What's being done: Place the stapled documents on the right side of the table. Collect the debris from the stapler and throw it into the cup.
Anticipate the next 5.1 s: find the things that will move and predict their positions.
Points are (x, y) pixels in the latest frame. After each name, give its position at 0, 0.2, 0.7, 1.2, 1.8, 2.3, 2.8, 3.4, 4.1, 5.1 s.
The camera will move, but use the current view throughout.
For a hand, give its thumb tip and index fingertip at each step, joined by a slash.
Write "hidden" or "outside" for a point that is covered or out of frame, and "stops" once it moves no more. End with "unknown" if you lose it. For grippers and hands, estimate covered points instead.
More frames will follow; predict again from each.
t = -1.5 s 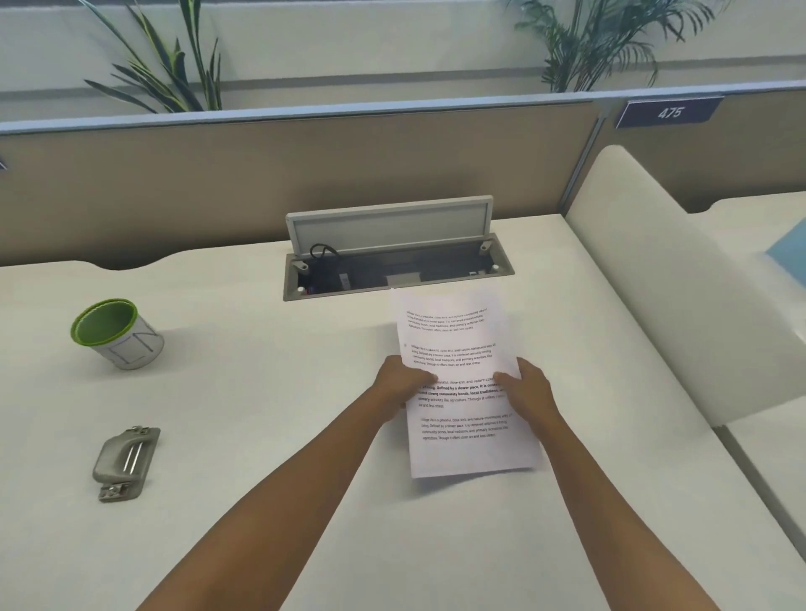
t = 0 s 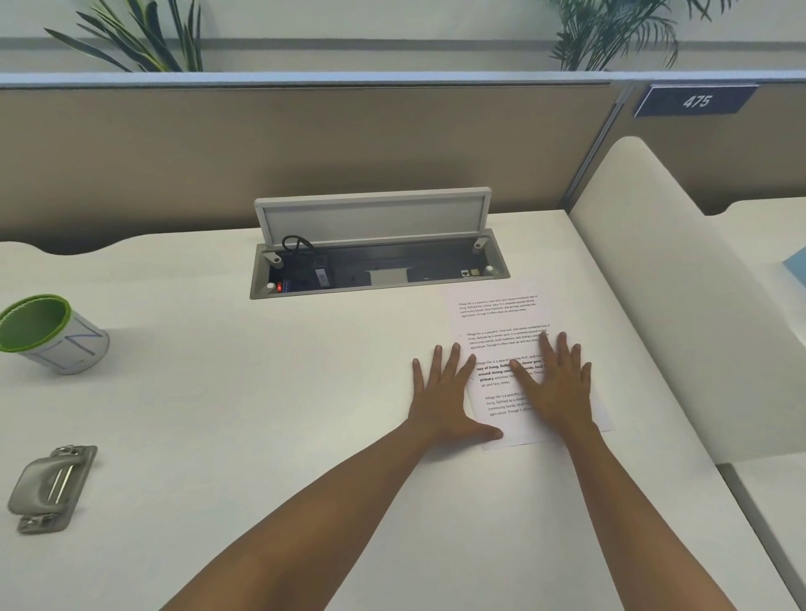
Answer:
gray metal hole punch: (53, 488) (53, 488) (53, 488) (53, 488) (43, 482) (38, 498) outside outside stops
left hand: (501, 432)/(470, 352) (501, 435)/(471, 350) (408, 421)/(388, 358) (246, 454)/(222, 401) (56, 477)/(18, 478) (47, 485)/(22, 495) outside outside outside (46, 533)/(48, 511)
right hand: (514, 363)/(545, 336) (517, 360)/(550, 334) (475, 374)/(497, 355) (342, 408)/(352, 378) (169, 486)/(174, 445) (119, 510)/(118, 473) (129, 504)/(125, 471) (114, 490)/(115, 461) (98, 472)/(99, 448) (96, 449)/(92, 456)

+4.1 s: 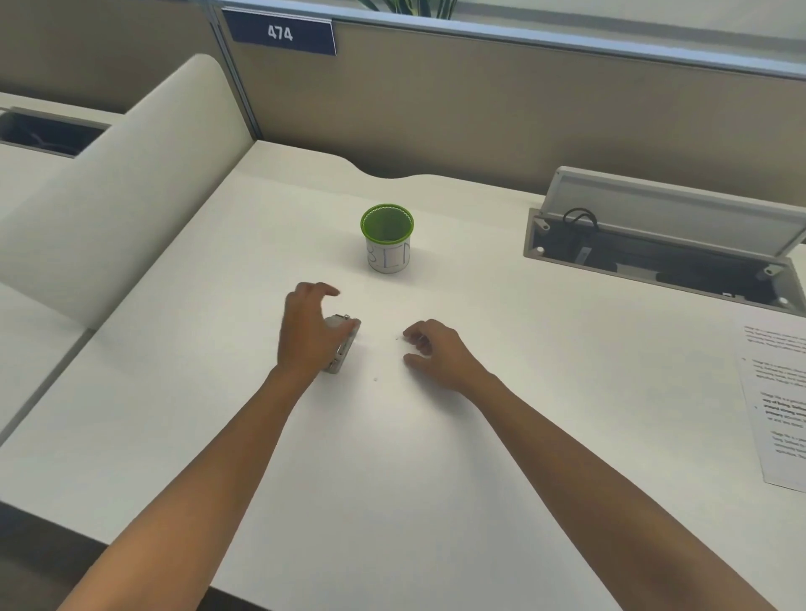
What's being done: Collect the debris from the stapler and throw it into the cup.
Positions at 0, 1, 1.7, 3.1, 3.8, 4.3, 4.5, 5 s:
tiny bits of debris: (375, 378) hidden hidden hidden (422, 375) (442, 372) (456, 348) (432, 252)
left hand: (361, 327)/(345, 306) (377, 386)/(376, 371) (368, 377)/(372, 381) (369, 381)/(371, 386) (414, 369)/(418, 367) (391, 351)/(407, 342) (421, 367)/(419, 337) (436, 376)/(426, 337)
right hand: (410, 356)/(409, 339) (411, 338)/(409, 342) (421, 356)/(420, 361) (425, 362)/(423, 365) (433, 362)/(411, 366) (446, 361)/(430, 363) (463, 341)/(446, 340) (444, 249)/(426, 250)

